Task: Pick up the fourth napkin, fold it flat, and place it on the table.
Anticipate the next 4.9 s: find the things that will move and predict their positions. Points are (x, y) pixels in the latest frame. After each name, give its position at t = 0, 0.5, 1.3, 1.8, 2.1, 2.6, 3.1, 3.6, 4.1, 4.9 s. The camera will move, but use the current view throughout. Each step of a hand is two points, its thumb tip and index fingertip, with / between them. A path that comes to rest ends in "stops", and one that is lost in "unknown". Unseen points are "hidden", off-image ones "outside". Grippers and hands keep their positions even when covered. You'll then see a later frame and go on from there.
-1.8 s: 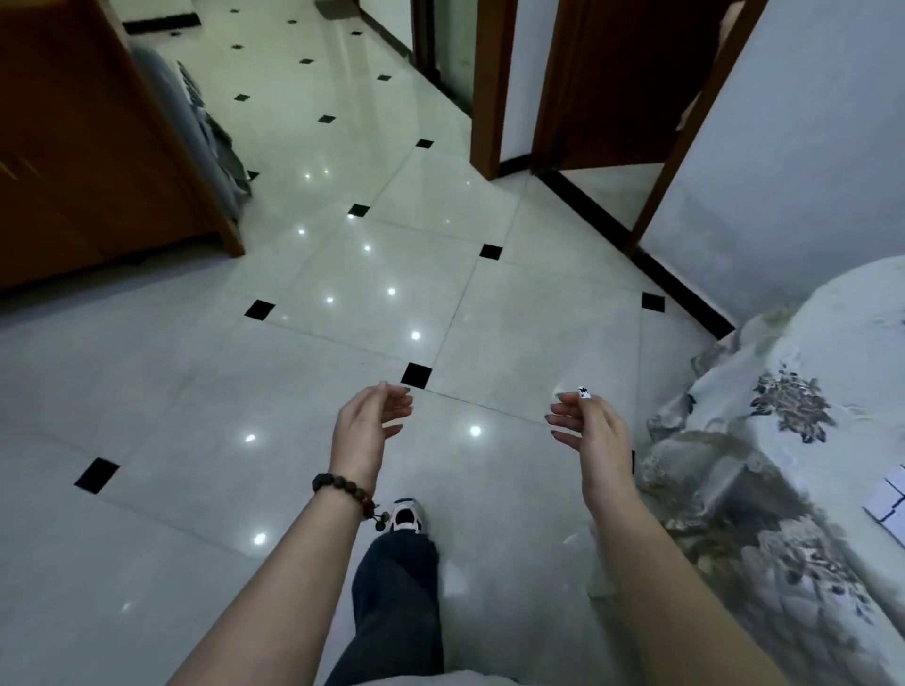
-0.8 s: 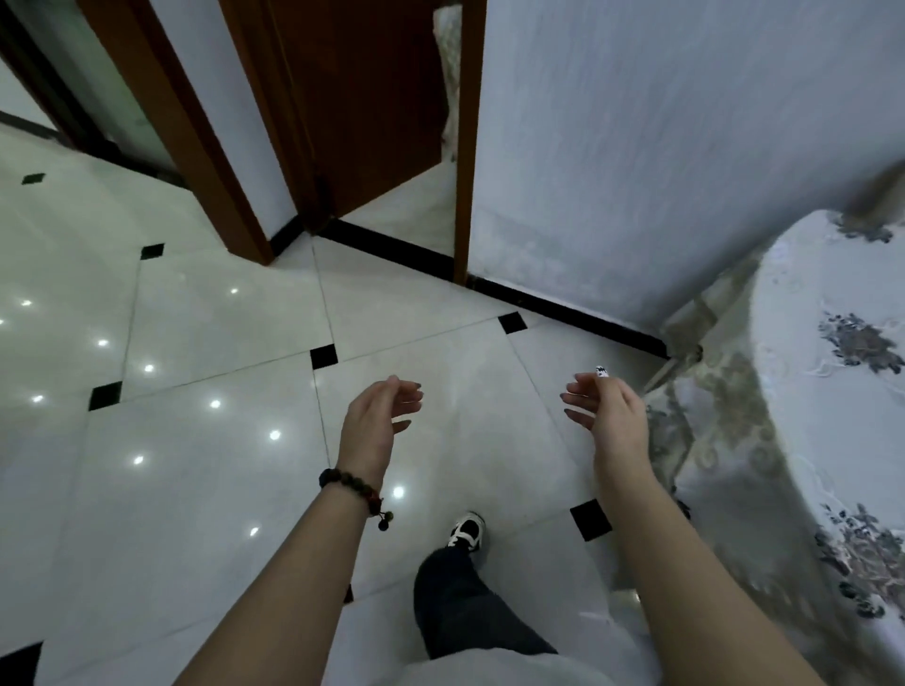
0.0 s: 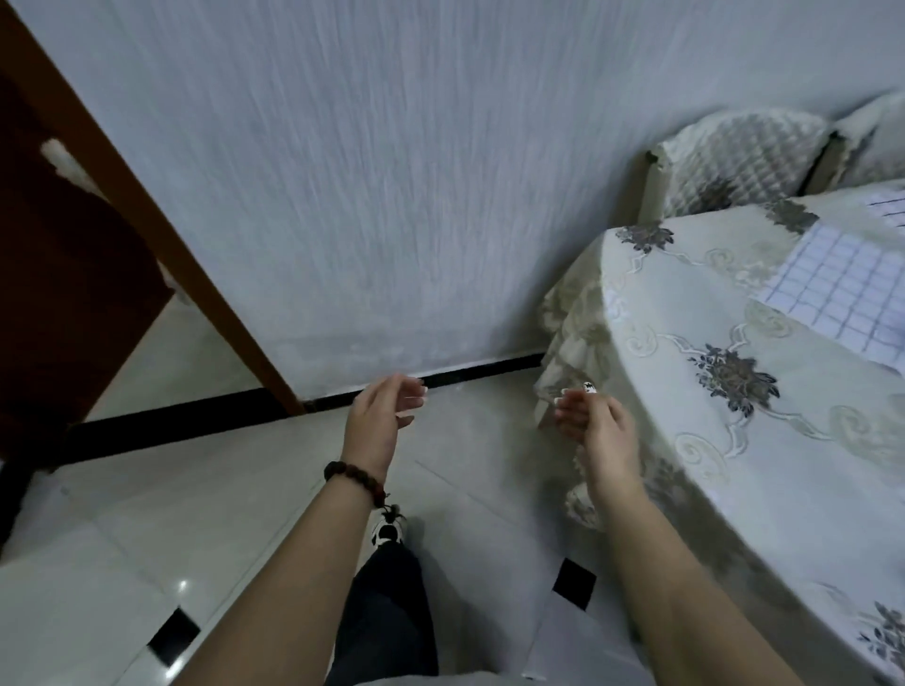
white napkin with black grid pattern: (851, 290) (851, 290) (851, 290) (851, 290) (851, 290) outside outside outside (897, 216) outside
left hand: (398, 376)/(423, 388) (494, 239)/(506, 256) (707, 219)/(711, 236) (759, 223)/(764, 226) (760, 243)/(768, 245) (785, 274)/(810, 283) (824, 274)/(824, 280) (787, 244)/(781, 242) (830, 194)/(813, 200) outside
right hand: (586, 394)/(565, 397) (637, 329)/(621, 324) (803, 345)/(789, 336) (765, 280)/(783, 288) (764, 289)/(783, 298) (802, 284)/(798, 288) (835, 287)/(839, 274) outside outside outside

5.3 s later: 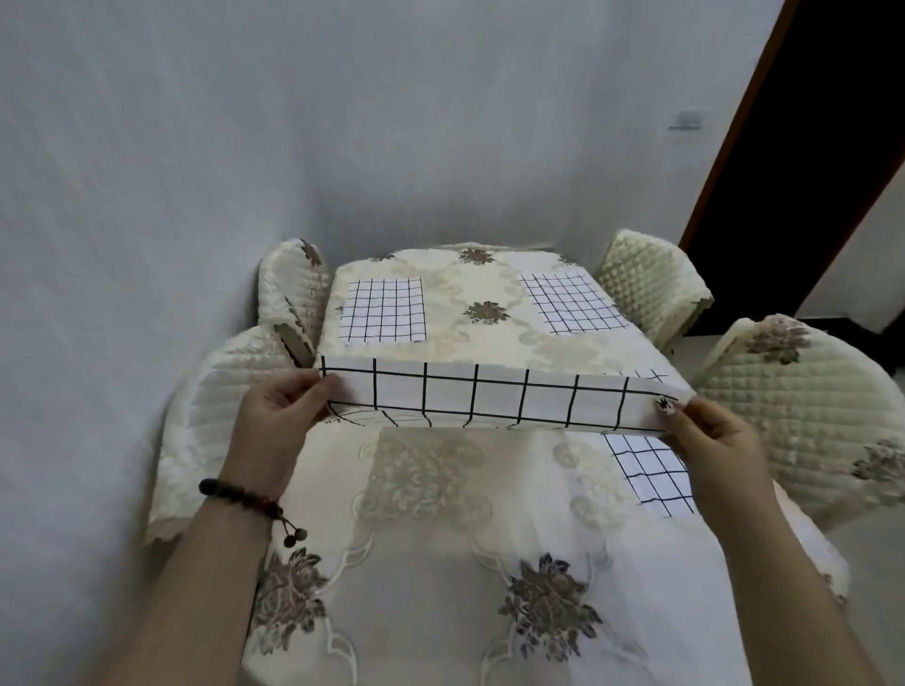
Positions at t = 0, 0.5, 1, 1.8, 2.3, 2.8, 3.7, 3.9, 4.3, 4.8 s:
white napkin with black grid pattern: (488, 399) (477, 501) (480, 571) (470, 569) (472, 566) (469, 554) stops
left hand: (338, 383)/(343, 386) (341, 507)/(347, 512) (366, 496)/(366, 499) (372, 493)/(367, 495) (376, 490)/(368, 496) (378, 478)/(371, 476) (454, 596)/(447, 564) (428, 596)/(418, 553) (403, 590)/(379, 548) (459, 635)/(444, 591)
right hand: (656, 410)/(651, 407) (639, 534)/(628, 530) (593, 508)/(590, 510) (569, 495)/(569, 502) (569, 494)/(573, 501) (564, 486)/(573, 480) (468, 594)/(474, 550) (496, 586)/(511, 544) (540, 588)/(560, 547) (477, 635)/(492, 594)

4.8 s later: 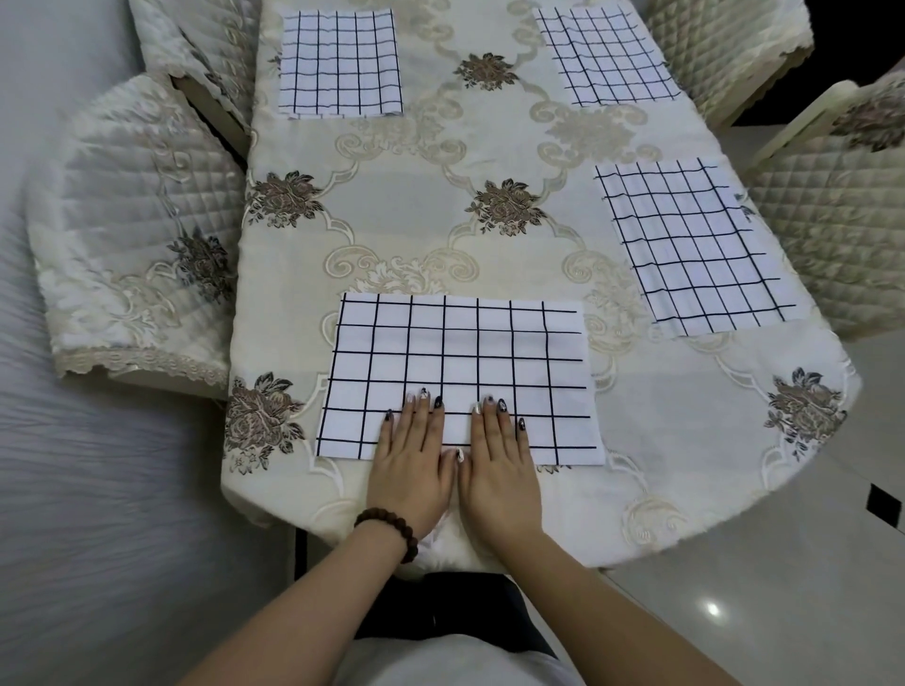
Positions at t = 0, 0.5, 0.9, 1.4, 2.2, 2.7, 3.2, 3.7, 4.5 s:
white napkin with black grid pattern: (461, 376) (461, 376) (461, 376) (461, 376) (460, 386) (460, 369) (435, 336) (387, 325) (345, 258)
left hand: (447, 450)/(431, 410) (377, 450)/(367, 405) (329, 453)/(318, 410) (356, 384)/(339, 344) (472, 320)/(469, 295) (468, 300)/(457, 282) (411, 284)/(382, 264) (335, 285)/(312, 286) (278, 239)/(267, 249)
right hand: (466, 450)/(483, 412) (536, 452)/(551, 412) (597, 462)/(615, 425) (577, 433)/(604, 394) (518, 456)/(540, 440) (546, 453)/(536, 455) (519, 390)/(528, 393) (464, 330)/(464, 340) (413, 242)/(413, 244)

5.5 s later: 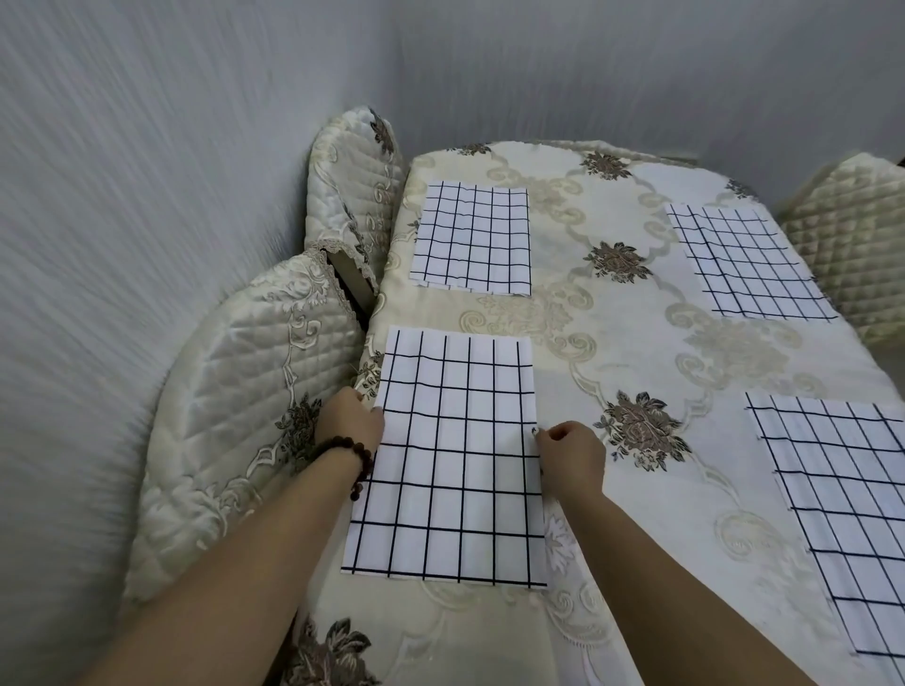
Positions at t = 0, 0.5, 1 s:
left hand: (373, 404)/(358, 400) (455, 401)/(433, 359) (406, 399)/(377, 358)
right hand: (544, 429)/(547, 439) (465, 402)/(487, 364) (502, 405)/(533, 364)

